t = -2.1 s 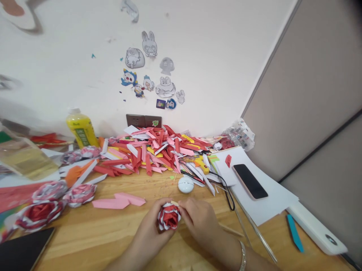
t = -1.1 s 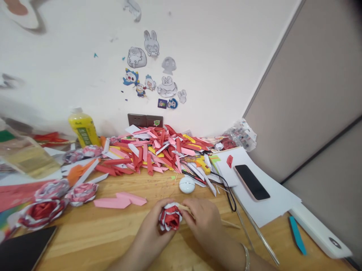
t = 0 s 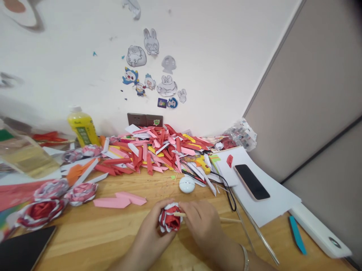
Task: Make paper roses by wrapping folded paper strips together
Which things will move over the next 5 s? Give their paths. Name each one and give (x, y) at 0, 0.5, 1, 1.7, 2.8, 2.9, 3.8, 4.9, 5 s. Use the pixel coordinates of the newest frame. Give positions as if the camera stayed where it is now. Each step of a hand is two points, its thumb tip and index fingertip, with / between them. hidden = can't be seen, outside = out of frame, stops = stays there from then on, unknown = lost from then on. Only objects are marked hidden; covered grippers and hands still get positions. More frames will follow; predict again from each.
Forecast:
red and white paper rose: (170, 218) (170, 218) (170, 218) (170, 219) (169, 214) (167, 209) (170, 213) (170, 216) (171, 216)
thin wooden stick: (207, 218) (207, 215) (206, 217) (205, 217) (207, 210) (209, 208) (212, 210) (214, 220) (217, 222)
left hand: (172, 225)/(173, 204) (173, 225)/(173, 205) (174, 225)/(172, 205) (173, 226)/(173, 205) (173, 222)/(170, 195) (175, 219)/(168, 192) (176, 223)/(172, 198) (175, 222)/(174, 200) (175, 224)/(174, 201)
right hand: (183, 212)/(179, 208) (185, 210)/(182, 208) (185, 212)/(181, 210) (187, 214)/(181, 211) (186, 210)/(183, 198) (188, 205)/(187, 189) (182, 207)/(179, 206) (182, 206)/(179, 211) (182, 206)/(181, 212)

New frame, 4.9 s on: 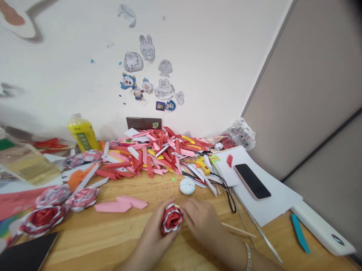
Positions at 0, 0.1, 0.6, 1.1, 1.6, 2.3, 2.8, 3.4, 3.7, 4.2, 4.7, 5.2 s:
thin wooden stick: (215, 221) (218, 223) (216, 220) (215, 220) (216, 224) (216, 224) (217, 225) (216, 224) (216, 226) (213, 229) (213, 229) (214, 224)
left hand: (177, 224)/(175, 202) (176, 226)/(175, 203) (176, 226)/(176, 203) (175, 224)/(176, 202) (177, 228)/(179, 206) (176, 227)/(178, 206) (176, 227)/(179, 207) stops
right hand: (183, 208)/(181, 213) (183, 208)/(182, 214) (183, 208)/(181, 210) (182, 211)/(184, 215) (182, 210)/(183, 217) (181, 207)/(180, 214) (179, 208)/(180, 214) (179, 212)/(184, 218) (181, 212)/(178, 214) (184, 216)/(179, 219) (183, 213)/(178, 218) (183, 210)/(181, 213)

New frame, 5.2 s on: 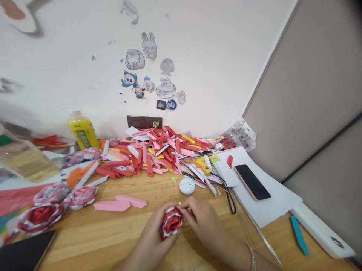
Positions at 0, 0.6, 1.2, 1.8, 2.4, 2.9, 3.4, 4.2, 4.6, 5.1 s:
red and white paper rose: (172, 222) (176, 222) (176, 225) (178, 227) (177, 227) (177, 226) (177, 226) (173, 220) stops
thin wooden stick: (214, 224) (219, 209) (216, 211) (219, 210) (219, 205) (218, 207) (216, 208) (216, 210) (216, 217) (217, 220)
left hand: (175, 226)/(178, 209) (176, 229)/(179, 205) (178, 230)/(183, 207) (179, 232)/(187, 208) (178, 232)/(185, 205) (179, 230)/(185, 206) (178, 231)/(185, 206) (177, 228)/(177, 205) (177, 226)/(172, 205) (178, 229)/(174, 204)
right hand: (182, 210)/(181, 213) (183, 205)/(178, 211) (181, 210)/(179, 218) (183, 210)/(184, 216) (182, 208)/(188, 212) (181, 207)/(185, 215) (181, 207)/(185, 216) (190, 198)/(185, 191) (183, 210)/(178, 208) (183, 211)/(177, 211)

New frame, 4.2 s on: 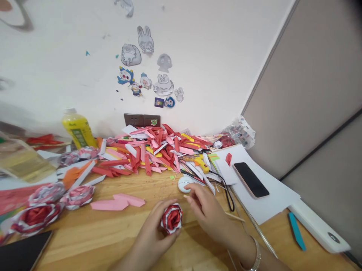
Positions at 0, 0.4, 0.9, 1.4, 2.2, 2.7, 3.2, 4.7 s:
thin wooden stick: (214, 209) (214, 215) (215, 218) (218, 220) (215, 220) (218, 226) (211, 214) (213, 217)
right hand: (188, 197)/(183, 190) (181, 209)/(176, 207) (182, 210)/(175, 209) (182, 208)/(179, 215) (180, 207)/(181, 214) (181, 207)/(177, 212) (181, 205)/(182, 212) (182, 208)/(179, 215)

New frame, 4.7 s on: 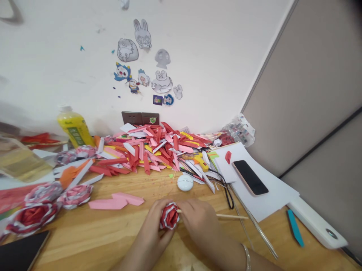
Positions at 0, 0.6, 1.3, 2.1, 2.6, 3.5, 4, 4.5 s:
left hand: (173, 221)/(174, 205) (178, 231)/(173, 201) (174, 217)/(166, 200) (172, 217)/(168, 199) stops
right hand: (181, 206)/(178, 213) (182, 204)/(181, 212) (185, 203)/(179, 206) (180, 205)/(181, 210) (180, 205)/(177, 209) (179, 203)/(177, 208) (181, 205)/(179, 209) (182, 207)/(175, 205)

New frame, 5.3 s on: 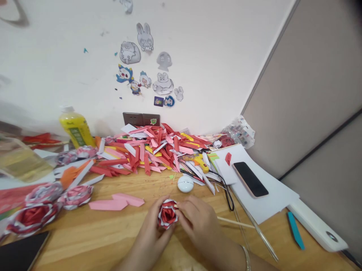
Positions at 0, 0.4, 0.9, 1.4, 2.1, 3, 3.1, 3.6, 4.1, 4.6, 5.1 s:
thin wooden stick: (214, 217) (214, 225) (216, 228) (213, 226) (213, 229) (213, 229) (213, 229) (216, 222) stops

